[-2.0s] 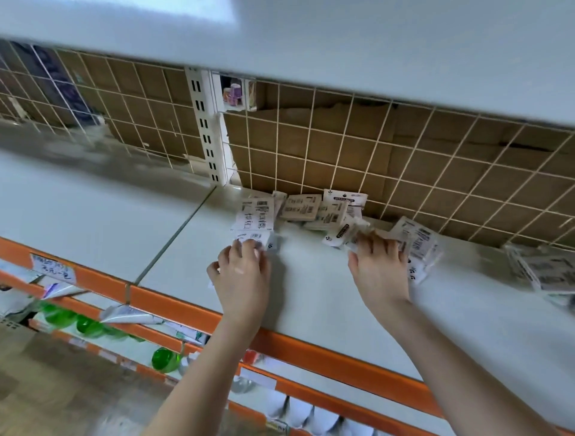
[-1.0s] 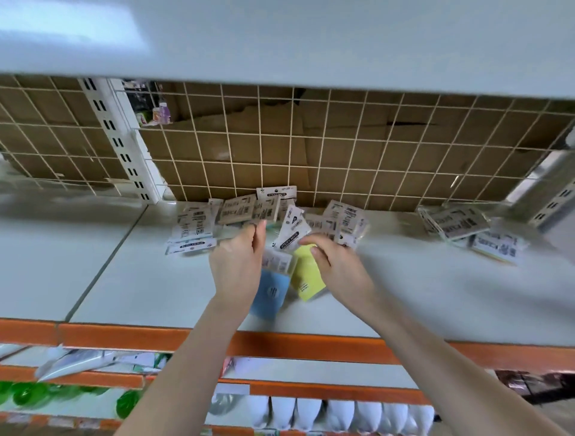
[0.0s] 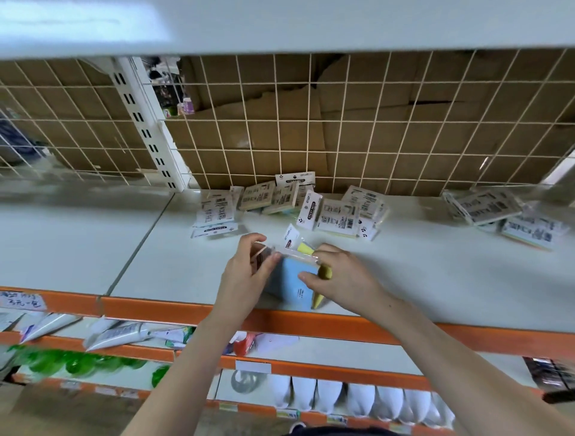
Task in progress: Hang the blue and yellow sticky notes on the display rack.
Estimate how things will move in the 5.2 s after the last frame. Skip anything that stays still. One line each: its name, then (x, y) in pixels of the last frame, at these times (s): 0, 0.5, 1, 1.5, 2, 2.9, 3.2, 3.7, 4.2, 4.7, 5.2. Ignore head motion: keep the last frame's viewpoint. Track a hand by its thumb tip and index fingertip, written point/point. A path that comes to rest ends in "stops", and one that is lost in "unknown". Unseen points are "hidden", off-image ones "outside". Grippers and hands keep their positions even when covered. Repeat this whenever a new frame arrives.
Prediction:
blue sticky note pack: (295, 279) (326, 237) (447, 230) outside outside hidden hidden hidden outside outside outside
yellow sticky note pack: (316, 270) (341, 271) (452, 273) outside outside hidden hidden outside outside outside outside
left hand: (278, 252)/(267, 242) (306, 239)/(307, 243) (413, 232)/(419, 221) outside outside unknown
right hand: (296, 272)/(310, 271) (339, 246)/(336, 249) (465, 239)/(477, 262) outside outside unknown

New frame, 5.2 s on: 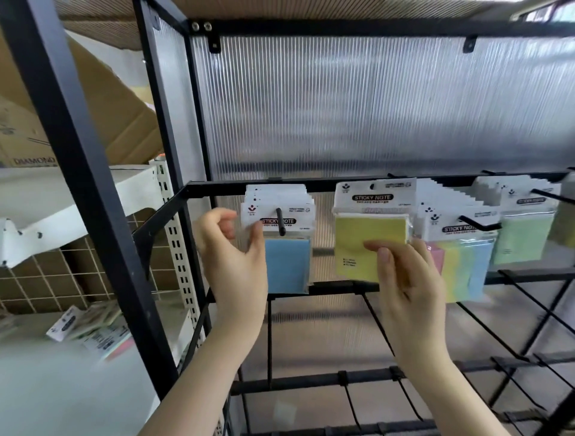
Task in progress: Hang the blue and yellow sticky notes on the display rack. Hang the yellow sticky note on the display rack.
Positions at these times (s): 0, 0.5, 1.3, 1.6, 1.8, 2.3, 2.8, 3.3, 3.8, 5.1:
yellow sticky note pack: (372, 234) (417, 278) outside outside outside outside outside outside outside outside
left hand: (257, 221)/(236, 215) (405, 266)/(391, 252) outside outside outside outside outside outside outside/(563, 254) (344, 435)/(354, 426)
right hand: (379, 250)/(365, 245) (428, 305)/(456, 250) outside outside outside outside outside outside outside (409, 387)/(394, 381)

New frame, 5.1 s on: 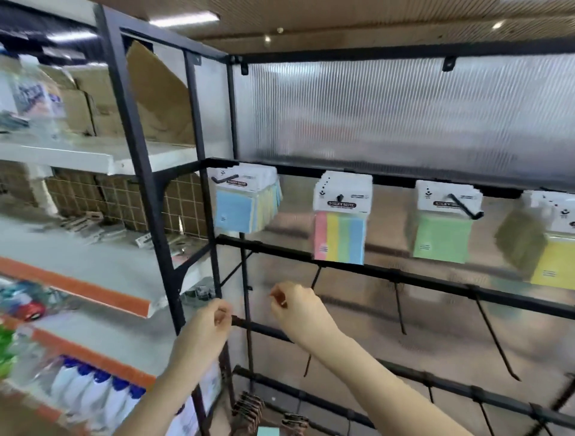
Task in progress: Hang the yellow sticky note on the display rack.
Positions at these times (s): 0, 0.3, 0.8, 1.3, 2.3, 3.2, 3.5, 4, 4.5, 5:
yellow sticky note pack: hidden hidden hidden hidden hidden (76, 222) (74, 225) (59, 235) (51, 241) (45, 232)
yellow sticky note pack: hidden hidden hidden hidden hidden hidden hidden (64, 244) (49, 245) (58, 252)
pink sticky note pack: hidden hidden hidden hidden (92, 219) (92, 219) (86, 222) (70, 229) (66, 234) (66, 234)
green sticky note pack with barcode: hidden hidden hidden hidden (18, 208) (54, 214) (61, 216) (46, 226) (37, 237) (41, 237)
left hand: (229, 313)/(236, 311) (149, 327)/(156, 323) (59, 330)/(74, 324) (20, 292)/(32, 290) outside/(10, 247) (49, 226)/(58, 218) (66, 226)/(75, 216) (46, 234)/(62, 230) (32, 254)/(45, 241) (38, 233)/(39, 233)
right hand: (272, 297)/(273, 298) (190, 303)/(193, 308) (97, 296)/(104, 300) (60, 275)/(66, 278) (30, 247)/(39, 247) (68, 233)/(88, 221) (66, 235)/(84, 226) (47, 237)/(68, 237) (56, 228)/(69, 230) (47, 255)/(68, 244)

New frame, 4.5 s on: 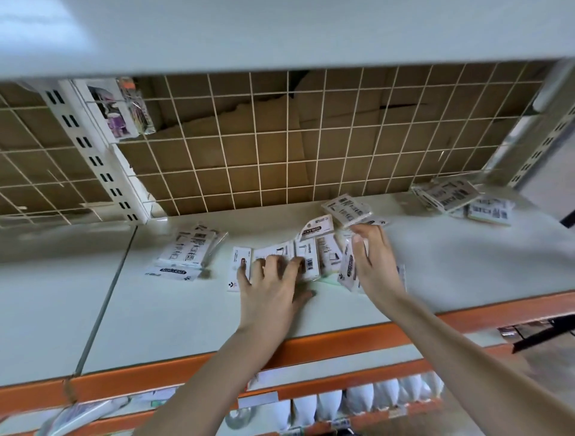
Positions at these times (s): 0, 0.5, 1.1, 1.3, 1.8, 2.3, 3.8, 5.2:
yellow sticky note pack: (301, 261) (298, 250) (335, 242) (352, 232) (493, 253) outside outside outside
yellow sticky note pack: (359, 268) (371, 273) (415, 249) (423, 257) (529, 297) outside outside outside
green sticky note pack with barcode: (254, 265) (240, 262) (240, 262) (240, 262) (240, 262) hidden hidden hidden
left hand: (311, 297)/(292, 265) (305, 257)/(296, 256) (319, 246)/(315, 242) (347, 251)/(347, 243) (500, 282)/(494, 261) outside outside outside
right hand: (355, 234)/(350, 229) (352, 285)/(357, 252) (442, 220)/(438, 242) (445, 228)/(435, 253) (515, 250)/(522, 253) outside outside outside

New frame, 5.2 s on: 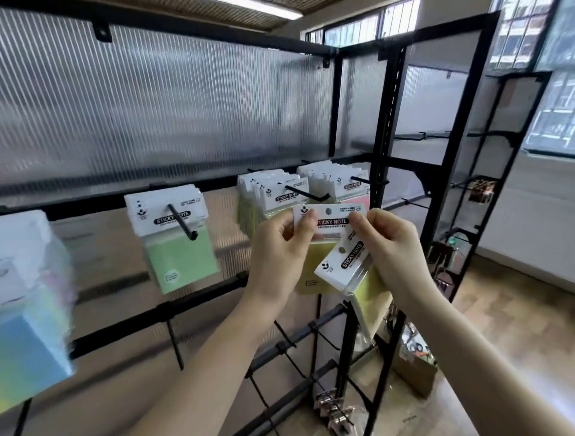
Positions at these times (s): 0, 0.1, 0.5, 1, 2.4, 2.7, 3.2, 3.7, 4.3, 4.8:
yellow sticky note pack: (322, 247) (321, 236) (321, 224) (313, 216) (329, 186) (329, 186) (329, 186) hidden hidden hidden
yellow sticky note pack: (361, 283) (359, 272) (350, 256) (339, 244) (335, 238) (334, 231) (324, 235) (292, 224) (286, 223) (294, 222)
left hand: (316, 207)/(321, 225) (315, 201)/(317, 219) (318, 190)/(311, 210) (301, 196)/(291, 214) (325, 213)/(329, 221) (329, 200)/(316, 215) (314, 199)/(304, 223) (281, 221)/(269, 215) (272, 236)/(257, 232) (238, 332)/(241, 318)
right hand: (350, 212)/(356, 238) (349, 204)/(355, 228) (341, 195)/(351, 220) (323, 197)/(340, 196) (343, 201)/(354, 188) (340, 190)/(358, 175) (327, 197)/(333, 195) (306, 221)/(306, 192) (318, 237)/(314, 205) (287, 298)/(276, 294)

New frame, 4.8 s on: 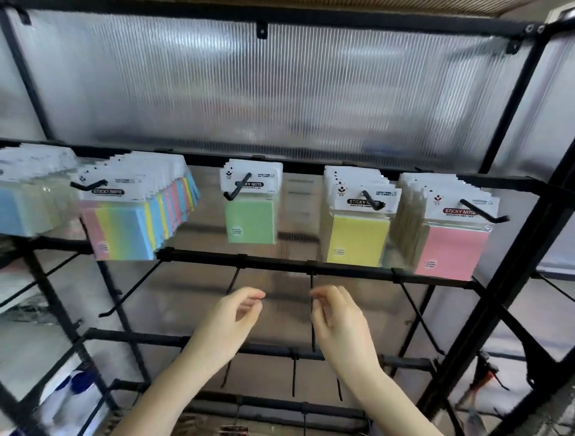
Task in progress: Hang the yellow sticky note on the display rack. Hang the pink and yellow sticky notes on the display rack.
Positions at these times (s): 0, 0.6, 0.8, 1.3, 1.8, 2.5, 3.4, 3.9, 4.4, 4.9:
left hand: (260, 302)/(268, 293) outside outside outside outside outside outside outside outside outside
right hand: (315, 299)/(309, 291) (15, 299)/(24, 295) outside outside outside outside outside outside outside outside

